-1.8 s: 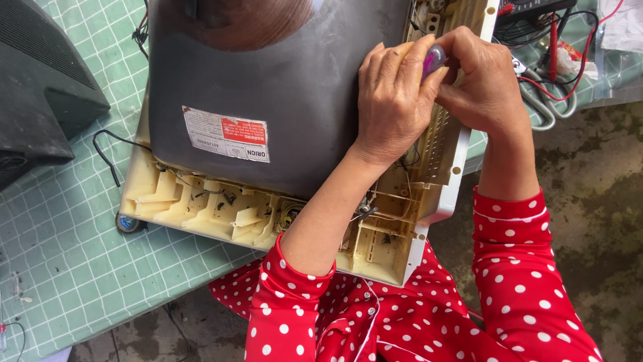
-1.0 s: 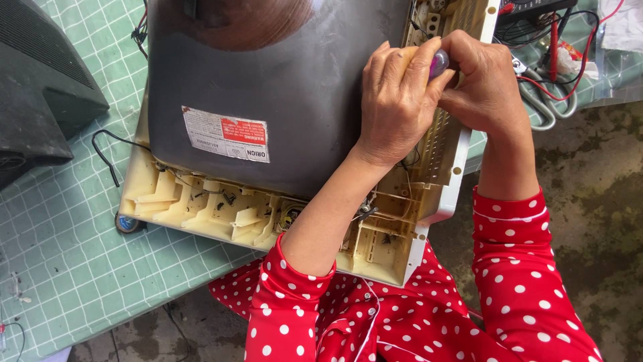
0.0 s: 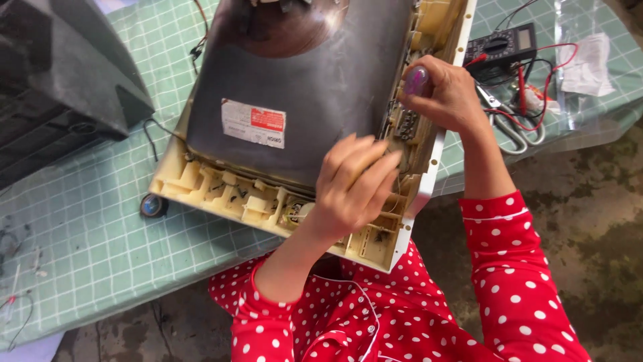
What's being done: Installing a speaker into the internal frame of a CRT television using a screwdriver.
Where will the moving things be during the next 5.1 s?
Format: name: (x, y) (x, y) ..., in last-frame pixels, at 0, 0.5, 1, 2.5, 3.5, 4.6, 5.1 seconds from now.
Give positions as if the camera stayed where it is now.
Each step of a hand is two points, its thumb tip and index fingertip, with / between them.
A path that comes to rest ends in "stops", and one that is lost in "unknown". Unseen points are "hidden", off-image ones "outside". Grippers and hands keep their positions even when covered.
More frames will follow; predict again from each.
purple-handled screwdriver: (417, 81) (413, 80) hidden hidden hidden (441, 114) (447, 130)
CRT television in cream plastic frame: (306, 101) (306, 101) (306, 101) (306, 101) (306, 101) (316, 128) (318, 136)
left hand: (391, 164)/(393, 151) (267, 274)/(264, 265) (280, 250)/(285, 243) (308, 247)/(310, 239) (307, 246)/(311, 241) (339, 256)/(330, 241) (341, 245)/(339, 232)
right hand: (406, 100)/(408, 77) (409, 91)/(408, 71) (425, 114)/(430, 95) (409, 106)/(415, 86) (393, 112)/(405, 92) (412, 111)/(423, 108) (428, 121)/(440, 124)

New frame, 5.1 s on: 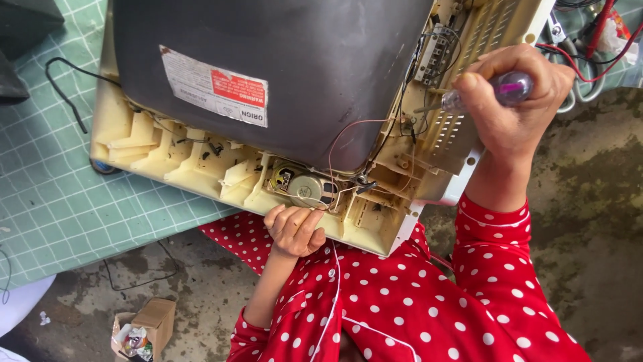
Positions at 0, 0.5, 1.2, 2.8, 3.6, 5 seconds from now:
purple-handled screwdriver: (487, 94) (470, 100) (470, 98) (485, 245) (456, 257) (458, 246)
CRT television in cream plastic frame: (296, 75) (288, 79) (283, 81) (306, 108) (308, 99) (308, 99)
left hand: (322, 224)/(320, 206) (322, 228)/(322, 207) (323, 228)/(321, 208) (333, 230)/(331, 209) (309, 192)/(288, 168) (386, 225)/(381, 203)
right hand: (461, 76)/(478, 81) (433, 95)/(451, 90) (429, 91)/(444, 88) (580, 324)/(570, 313) (438, 275)/(441, 267) (508, 281)/(503, 270)

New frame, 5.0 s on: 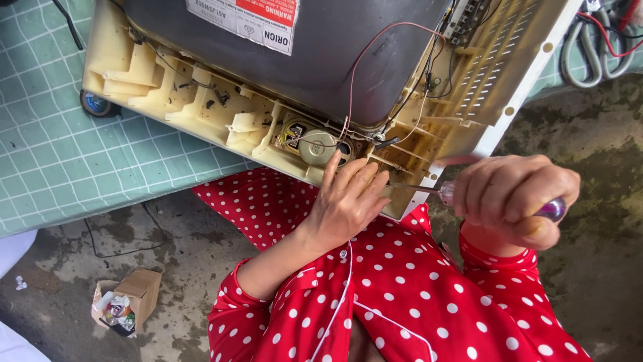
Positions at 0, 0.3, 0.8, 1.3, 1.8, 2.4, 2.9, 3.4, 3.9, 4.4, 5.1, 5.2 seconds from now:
purple-handled screwdriver: (472, 196) (478, 200) (498, 202) (479, 203) (467, 199) (460, 192) (464, 184) (431, 176) (419, 164) (419, 162) (400, 174) (385, 180)
small screw: hidden hidden hidden (362, 199) (360, 199) (361, 194) (357, 186) (354, 159) hidden hidden hidden hidden
left hand: (387, 197)/(385, 173) (391, 191)/(394, 178) (378, 202)/(381, 190) (363, 210)/(363, 195) (364, 209)/(364, 194) (361, 203)/(361, 188) (361, 194)/(356, 172) (346, 181)/(344, 173) (337, 175)/(336, 168) (337, 175)/(336, 167) (371, 170)/(357, 147) (375, 174)/(358, 145)
right hand: (524, 226)/(517, 220) (559, 227)/(544, 220) outside/(608, 228) (642, 219)/(606, 216) (641, 213)/(588, 210) (624, 200)/(570, 193) (622, 193)/(569, 184) (502, 203)/(486, 185) (453, 179)/(450, 166) (444, 174)/(440, 164) (395, 204)/(385, 169) (385, 206)/(370, 172)

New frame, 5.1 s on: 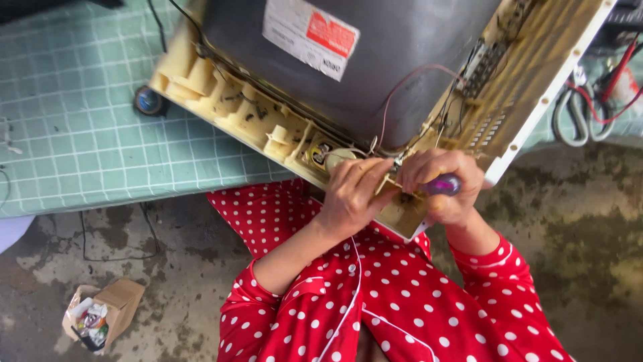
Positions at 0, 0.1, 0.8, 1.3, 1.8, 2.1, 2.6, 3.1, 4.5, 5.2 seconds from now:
purple-handled screwdriver: (437, 185) (423, 189) (412, 197) (408, 189) (420, 182) (425, 174) (410, 175) (442, 178) (434, 183) (436, 185)
left hand: (401, 185)/(393, 162) (405, 188)/(396, 159) (409, 199)/(399, 182) (407, 198)/(401, 178) (421, 198)/(409, 172) (416, 193)/(407, 177) (414, 187)/(405, 165) (389, 171)/(398, 151) (397, 168)/(406, 163) (377, 172)/(381, 162)
right hand: (432, 210)/(422, 181) (422, 211)/(408, 182) (427, 209)/(409, 175) (422, 200)/(412, 168) (426, 194)/(425, 155) (436, 181)/(435, 143) (406, 189)/(412, 155) (433, 196)/(457, 158) (424, 206)/(447, 167) (424, 204)/(447, 166)

